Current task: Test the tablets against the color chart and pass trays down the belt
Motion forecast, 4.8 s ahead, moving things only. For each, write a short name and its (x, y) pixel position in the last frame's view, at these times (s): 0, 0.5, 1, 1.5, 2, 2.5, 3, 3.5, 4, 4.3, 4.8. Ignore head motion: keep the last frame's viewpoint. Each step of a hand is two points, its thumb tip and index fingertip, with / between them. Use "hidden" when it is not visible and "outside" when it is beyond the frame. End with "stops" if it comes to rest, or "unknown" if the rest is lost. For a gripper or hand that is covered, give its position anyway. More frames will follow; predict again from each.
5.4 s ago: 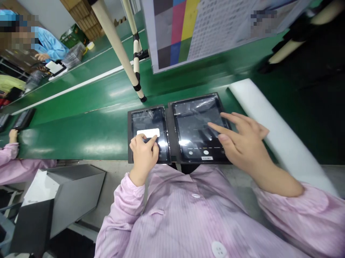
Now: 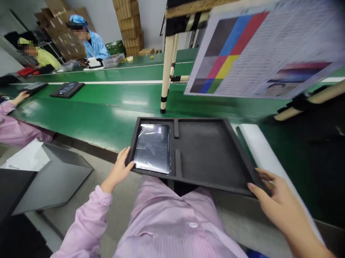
long white foam strip: (272, 168) (272, 168) (272, 168) (272, 168) (280, 171) (289, 175) (239, 164) (221, 153) (225, 153) stops
clear protective screen film: (153, 148) (153, 148) (153, 148) (153, 148) (153, 148) (153, 148) (154, 145) (148, 147) (144, 149) stops
left hand: (133, 161)/(129, 146) (169, 130)/(168, 126) (167, 129)/(167, 124) (142, 158)/(148, 154) (140, 138)/(143, 132) (157, 145)/(158, 143) (143, 127)/(146, 128) (136, 130)/(135, 129) stops
right hand: (252, 183)/(256, 174) (257, 165)/(266, 164) (253, 162)/(266, 165) (249, 162)/(264, 163) unknown

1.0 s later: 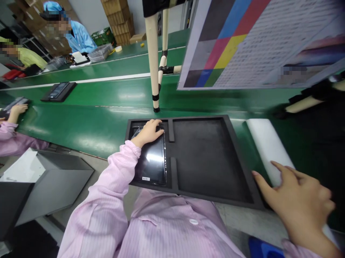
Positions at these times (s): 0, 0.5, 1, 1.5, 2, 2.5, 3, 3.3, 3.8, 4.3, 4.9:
long white foam strip: (281, 168) (281, 168) (290, 174) (302, 180) (243, 171) (221, 157) (226, 157) (224, 156) (225, 155) (222, 155) (210, 151)
clear protective screen film: (150, 155) (150, 155) (150, 155) (150, 155) (145, 153) (140, 155) (135, 156) (135, 156) (135, 154) stops
left hand: (161, 131)/(161, 124) (135, 166)/(141, 160) (132, 143)/(134, 136) (151, 150)/(151, 147) (134, 131)/(137, 131) (128, 134)/(126, 133) stops

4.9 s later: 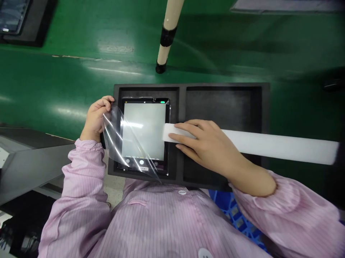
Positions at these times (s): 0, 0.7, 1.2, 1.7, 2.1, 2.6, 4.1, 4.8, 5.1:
black foam tray with one tablet: (188, 133) (188, 133) (188, 133) (188, 133) (189, 135) (181, 131) (173, 136) (141, 122) (109, 113)
long white foam strip: (251, 143) (257, 146) (322, 190) (271, 156) (232, 132) (310, 167) outside stops
clear protective screen film: (125, 145) (124, 144) (143, 138) (142, 146) stops
left hand: (111, 111)/(107, 111) (110, 111)/(107, 110) (134, 118)/(130, 104) (126, 167)/(128, 157) (106, 140)/(103, 124) (107, 146)/(106, 131) (156, 110)/(159, 101) (181, 168)/(184, 150) (150, 153)/(154, 141)
right hand: (179, 142)/(171, 136) (178, 140)/(170, 137) (197, 140)/(189, 130) (154, 126)/(150, 121) (131, 133)/(127, 128) (161, 114)/(158, 111) (235, 130)/(252, 114) (199, 111)/(204, 93) (172, 120)/(168, 105)

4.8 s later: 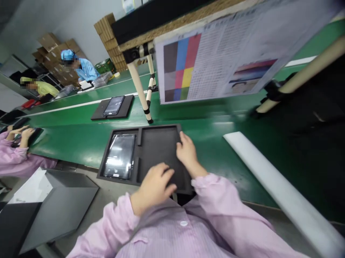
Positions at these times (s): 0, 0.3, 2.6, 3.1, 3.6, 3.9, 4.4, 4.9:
black foam tray with one tablet: (147, 156) (124, 151) (77, 143) stops
long white foam strip: (275, 185) (275, 185) (263, 180) (337, 235) outside outside (268, 196) (255, 164)
flat black foam pad: (113, 107) (113, 107) (124, 164) (188, 168) (188, 168) (189, 167) (169, 166) (159, 162)
black tablet with white label: (114, 105) (114, 105) (125, 157) (194, 164) stops
left hand: (172, 182)/(171, 167) (151, 175)/(153, 166) (125, 185)/(126, 175) (188, 217)/(190, 222) (183, 190)/(188, 181) (174, 191)/(169, 156) (155, 192)/(146, 162) (177, 194)/(178, 180)
right hand: (178, 142)/(179, 132) (159, 147)/(157, 139) (246, 174)/(249, 162) (265, 195)/(247, 178) (282, 212)/(261, 194) (282, 215)/(259, 195) (230, 181)/(214, 170) (218, 148)/(228, 138)

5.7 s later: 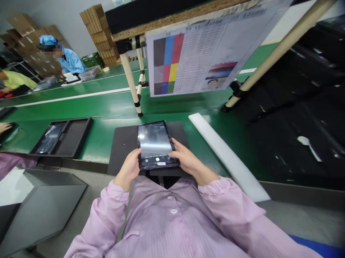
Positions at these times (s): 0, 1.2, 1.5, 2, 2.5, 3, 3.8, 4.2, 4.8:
black tablet with white label: (157, 145) (177, 120) (178, 120) (177, 121) (171, 141) (178, 138) (170, 141) (170, 145) (165, 145)
left hand: (143, 148)/(144, 149) (176, 156)/(142, 132) (177, 155)/(142, 133) (180, 157)/(142, 132) (141, 147)/(137, 134) (147, 147)/(145, 134) (144, 146)/(142, 137) (150, 141)/(151, 136) (148, 159)/(143, 150)
right hand: (167, 152)/(167, 137) (218, 133)/(190, 134) stops

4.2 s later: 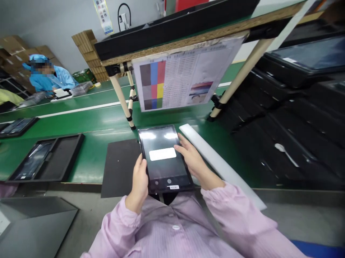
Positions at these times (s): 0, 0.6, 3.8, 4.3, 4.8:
black foam tray with two tablets: (175, 27) (175, 27) (168, 22) (169, 24) (157, 166)
left hand: (144, 158)/(144, 152) (143, 176)/(138, 166) (108, 29)/(116, 57) (25, 104)/(26, 86) (102, 192)/(103, 171)
right hand: (173, 144)/(177, 134) (169, 158)/(172, 152) unknown

